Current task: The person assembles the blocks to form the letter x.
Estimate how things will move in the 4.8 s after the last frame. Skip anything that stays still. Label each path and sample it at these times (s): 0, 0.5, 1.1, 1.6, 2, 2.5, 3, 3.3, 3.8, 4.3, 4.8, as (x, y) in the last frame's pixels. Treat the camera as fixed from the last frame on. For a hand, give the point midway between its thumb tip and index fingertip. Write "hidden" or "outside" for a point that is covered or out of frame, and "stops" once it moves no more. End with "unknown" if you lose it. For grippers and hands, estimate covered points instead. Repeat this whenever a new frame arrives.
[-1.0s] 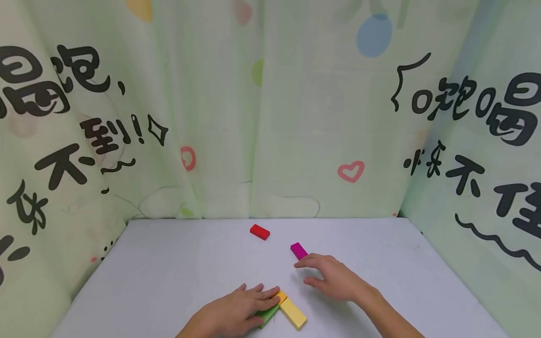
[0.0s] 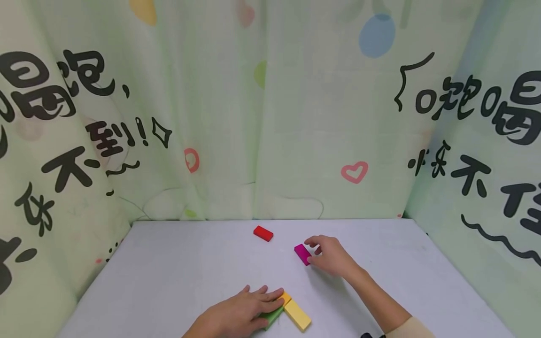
magenta rectangular block: (303, 253) (303, 254) (303, 252) (303, 252) (302, 253) (302, 255) (301, 259) (300, 264) (297, 271) (297, 276) (296, 281)
right hand: (313, 251) (310, 251) (307, 252) (307, 252) (307, 253) (307, 253) (306, 256) (303, 261) (301, 268) (302, 273) (299, 278)

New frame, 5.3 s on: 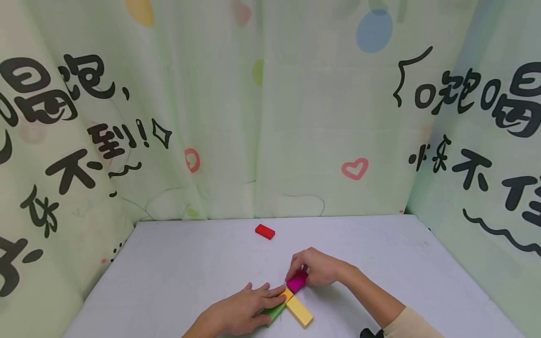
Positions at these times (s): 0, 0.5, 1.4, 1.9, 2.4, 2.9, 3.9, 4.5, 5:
right hand: (301, 278) (300, 280) (299, 280) (299, 281) (299, 279) (301, 284) (303, 300) stops

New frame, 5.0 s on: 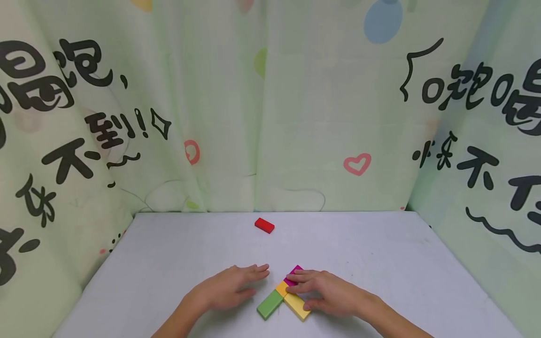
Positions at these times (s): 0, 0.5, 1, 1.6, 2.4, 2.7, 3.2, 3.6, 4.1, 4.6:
left hand: (270, 280) (261, 261) (264, 248) (268, 231) (275, 221) (277, 224) (278, 226) (278, 226) (278, 228) (277, 231)

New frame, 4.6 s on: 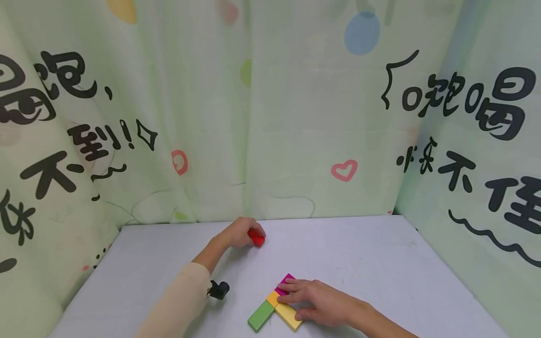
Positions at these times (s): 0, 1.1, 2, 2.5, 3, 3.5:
red rectangular block: (256, 238) (254, 255) (259, 276) (260, 282) (262, 286) (262, 287)
left hand: (267, 239) (267, 257) (271, 278) (273, 283) (274, 287) (276, 288)

